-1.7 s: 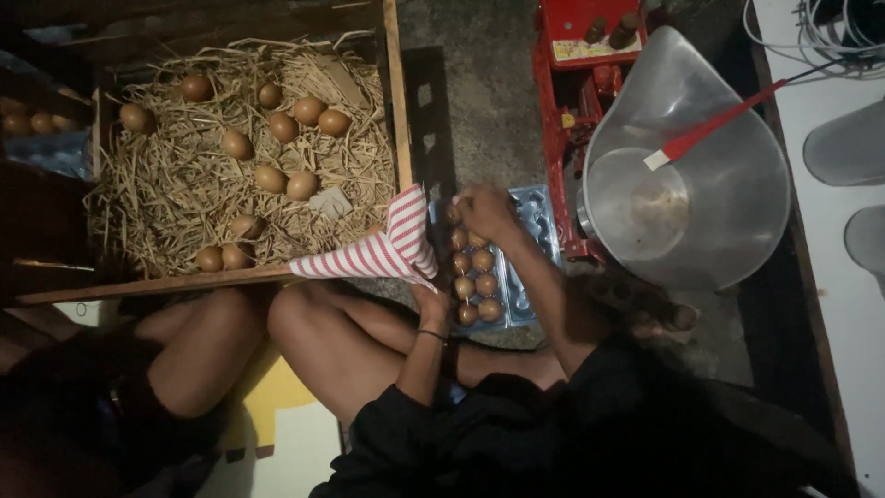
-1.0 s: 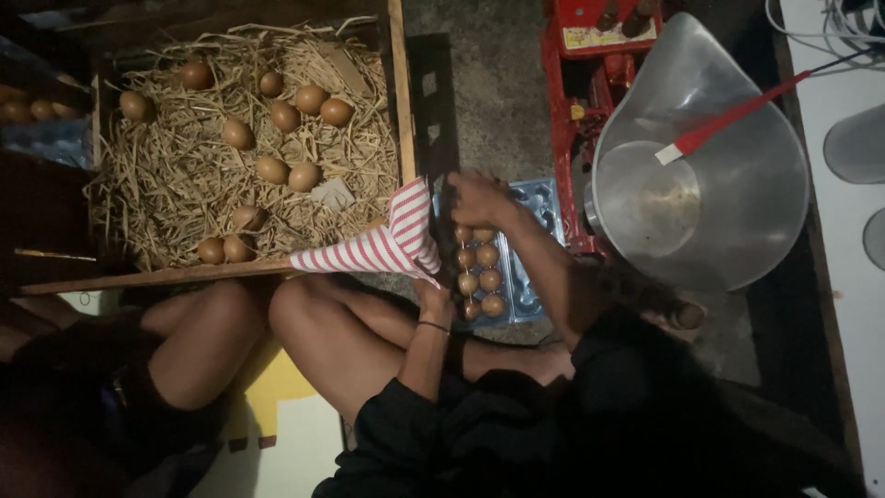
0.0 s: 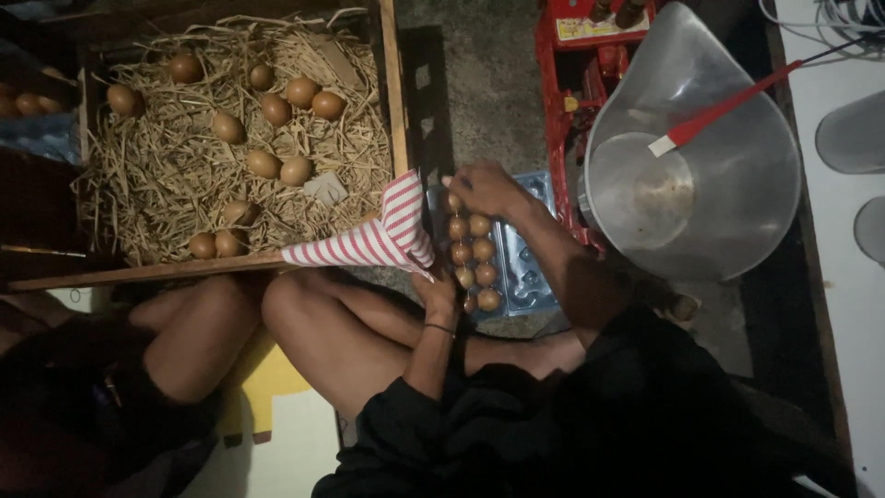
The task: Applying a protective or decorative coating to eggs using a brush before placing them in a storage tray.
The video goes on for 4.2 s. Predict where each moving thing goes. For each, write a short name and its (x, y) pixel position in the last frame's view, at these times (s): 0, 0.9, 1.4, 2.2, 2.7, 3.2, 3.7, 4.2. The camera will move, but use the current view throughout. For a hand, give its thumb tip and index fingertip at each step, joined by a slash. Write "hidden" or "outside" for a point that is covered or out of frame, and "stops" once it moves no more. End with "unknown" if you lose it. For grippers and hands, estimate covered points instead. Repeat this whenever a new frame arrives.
clear plastic egg carton filled with eggs: (472, 252) (472, 251) (472, 249) (469, 255) (472, 255) (481, 250) (498, 224) (502, 171)
left hand: (447, 265)/(428, 263) (437, 259)/(435, 248) (426, 258)/(431, 252) (428, 261)/(443, 266) (437, 267)/(437, 253) (455, 248)/(447, 247) (465, 216)/(470, 223) (466, 166)/(469, 166)
right hand: (446, 183)/(458, 187) (461, 191)/(469, 189) (469, 172)/(483, 177) (472, 220)/(491, 202) (473, 249)/(500, 205) (489, 233)/(511, 200) (506, 203)/(524, 178) (518, 151)/(534, 139)

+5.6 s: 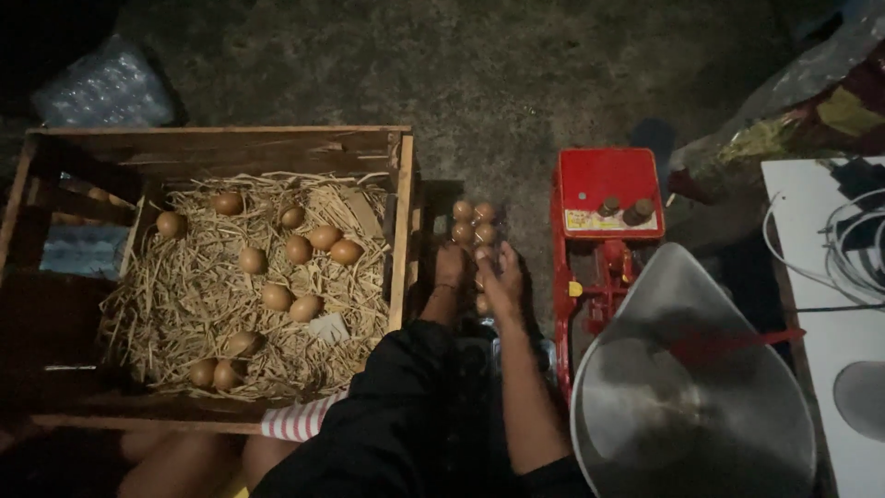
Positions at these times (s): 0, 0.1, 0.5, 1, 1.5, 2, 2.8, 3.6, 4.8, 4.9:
clear plastic egg carton filled with eggs: (476, 255) (472, 255) (472, 251) (475, 249) (457, 241) (461, 252) stops
left hand: (455, 244)/(456, 248) (459, 254)/(462, 267) (449, 241)/(461, 250) (463, 245)/(470, 256) (471, 227)/(467, 208) (440, 378)/(456, 366) (427, 429)/(444, 431) (435, 424)/(439, 413) (434, 411)/(432, 410) (434, 412)/(431, 411)
right hand: (476, 253)/(503, 242) (466, 253)/(496, 242) (470, 246)/(498, 238) (488, 251)/(503, 241) (513, 265)/(513, 253) (509, 267)/(542, 255) (542, 291)/(546, 285) (480, 375)/(477, 357) (458, 400)/(463, 388) (458, 402)/(460, 392)

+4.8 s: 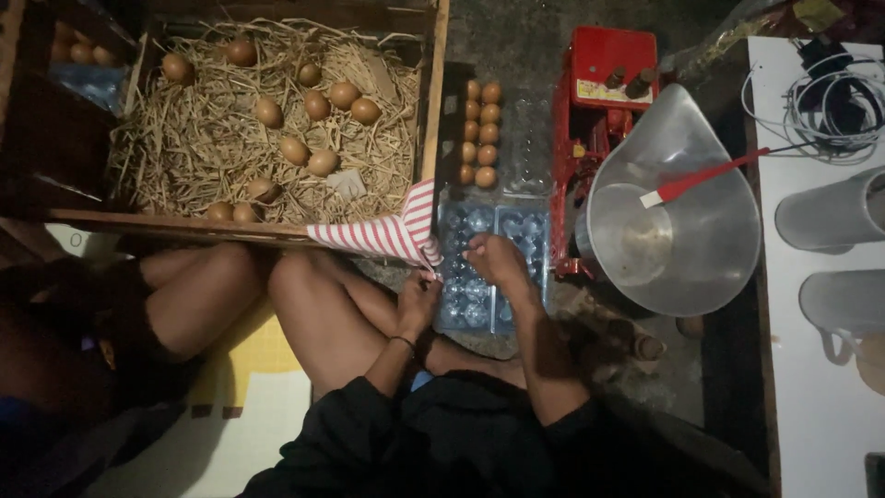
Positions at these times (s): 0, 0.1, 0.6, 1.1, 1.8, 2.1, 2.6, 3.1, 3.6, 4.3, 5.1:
red and white striped cloth: (376, 238) (376, 238) (376, 238) (371, 233) (341, 228) (340, 226) (334, 225) (384, 233) (404, 253) (419, 250) (423, 244)
brown egg: (322, 162) (322, 162) (322, 162) (322, 162) (311, 142) (317, 148) (315, 101) (420, 177) (446, 212) (412, 226) (420, 235)
left hand: (439, 279)/(435, 280) (439, 279)/(434, 282) (422, 274)/(413, 267) (357, 238)/(347, 231) (315, 236)/(335, 231) (316, 233)/(335, 224) (344, 243)/(312, 214) (326, 219)/(361, 192) (412, 230)/(422, 202) (384, 226)/(416, 219) (400, 231)/(399, 205)
right hand: (470, 256)/(473, 250) (473, 253)/(472, 250) (449, 183)/(439, 164) (411, 206)/(402, 195) (310, 138)/(311, 135) (315, 146)/(313, 138) (305, 118)/(311, 89) (419, 218)/(413, 143) (433, 249)/(456, 197) (452, 242)/(455, 195) (423, 256)/(429, 263)

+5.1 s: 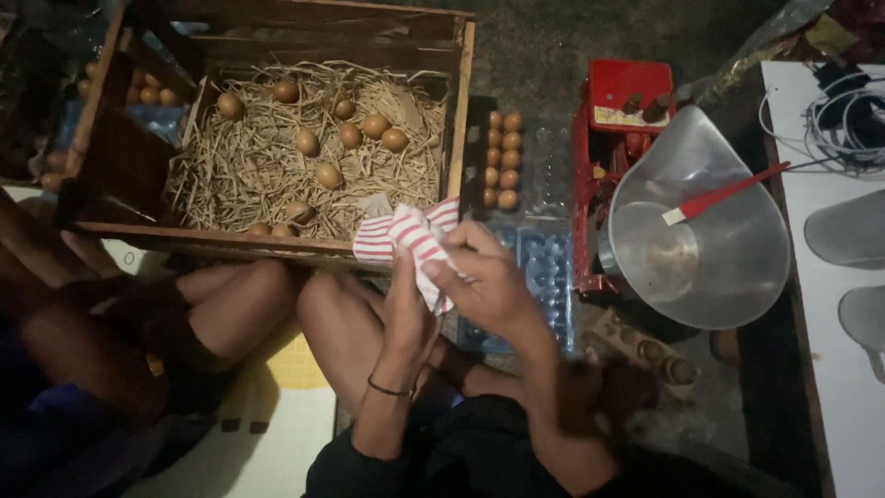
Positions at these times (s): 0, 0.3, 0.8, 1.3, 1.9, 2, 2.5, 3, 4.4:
red and white striped cloth: (426, 256) (434, 272) (448, 268) (435, 266) (440, 249) (447, 251) (452, 239) (440, 273) (425, 249)
left hand: (406, 245)/(407, 224) (395, 250)/(425, 242) (448, 266)/(435, 231) (414, 269)/(421, 250) (429, 264)/(417, 229) (438, 268)/(429, 231) (446, 269)/(432, 227) (412, 251)/(417, 225) (420, 251)/(434, 233)
right hand: (425, 265)/(431, 273) (448, 236)/(452, 266) (440, 242)/(445, 237) (417, 266)/(428, 261) (438, 253)/(451, 268) (441, 243)/(450, 254) (451, 236)/(453, 237) (426, 257)/(435, 252) (425, 252)/(425, 256)

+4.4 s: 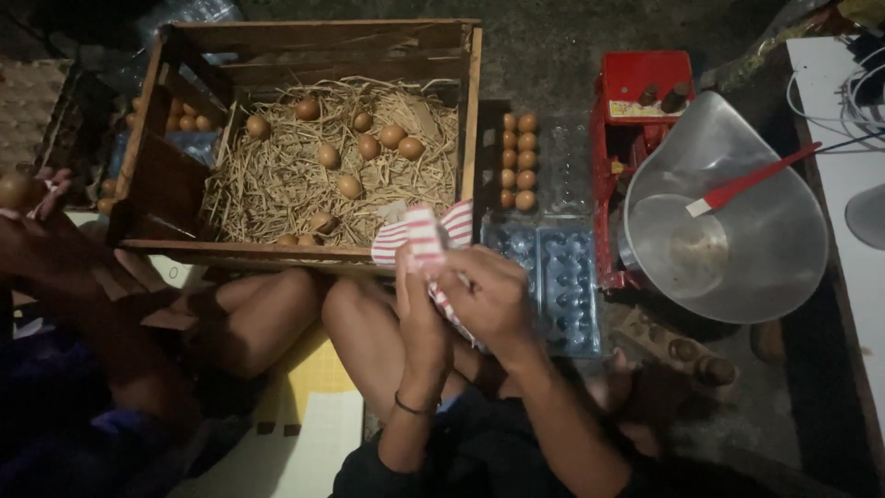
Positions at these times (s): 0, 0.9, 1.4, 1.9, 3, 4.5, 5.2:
red and white striped cloth: (431, 259) (458, 285) (464, 289) (439, 282) (440, 287) (450, 298) (437, 306)
brown egg: hidden (428, 266) (437, 273) hidden (412, 268) (421, 272) (408, 280)
left hand: (427, 261)/(441, 243) (397, 262)/(422, 230) (452, 280)/(436, 241) (407, 258)/(438, 237) (366, 255)/(411, 231) (376, 260)/(431, 249) (362, 263)/(411, 252)
right hand: (431, 262)/(431, 265) (454, 244)/(454, 246) (462, 237)/(457, 234) (430, 262)/(437, 262) (436, 254)/(432, 252) (437, 255)/(436, 251) (433, 261)/(425, 256)

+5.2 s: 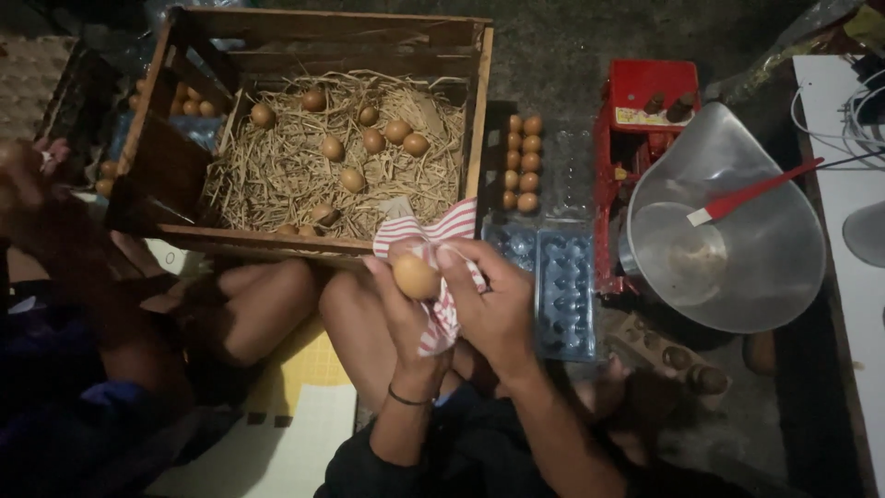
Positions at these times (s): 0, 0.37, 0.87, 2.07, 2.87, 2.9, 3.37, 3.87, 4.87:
red and white striped cloth: (444, 302) (442, 298) (447, 282) (445, 286) (441, 257) (442, 256) (434, 236) (436, 239) (413, 252)
brown egg: (416, 274) (427, 274) (421, 257) (428, 273) (430, 238) (428, 236) (415, 207) (413, 203) (393, 238)
left hand: (370, 256)/(420, 247) (399, 256)/(440, 256) (433, 257)/(436, 225) (398, 248)/(435, 240) (416, 235)/(429, 208) (409, 233)/(424, 205) (415, 206)/(419, 198) (416, 195)/(397, 170) (369, 211)/(321, 188)
right hand: (443, 256)/(434, 251) (443, 261)/(438, 255) (440, 250)/(443, 244) (435, 244)/(437, 237) (448, 211)/(444, 207) (448, 209)/(443, 206) (429, 202)/(427, 196) (436, 204)/(431, 196) (406, 242)/(394, 218)

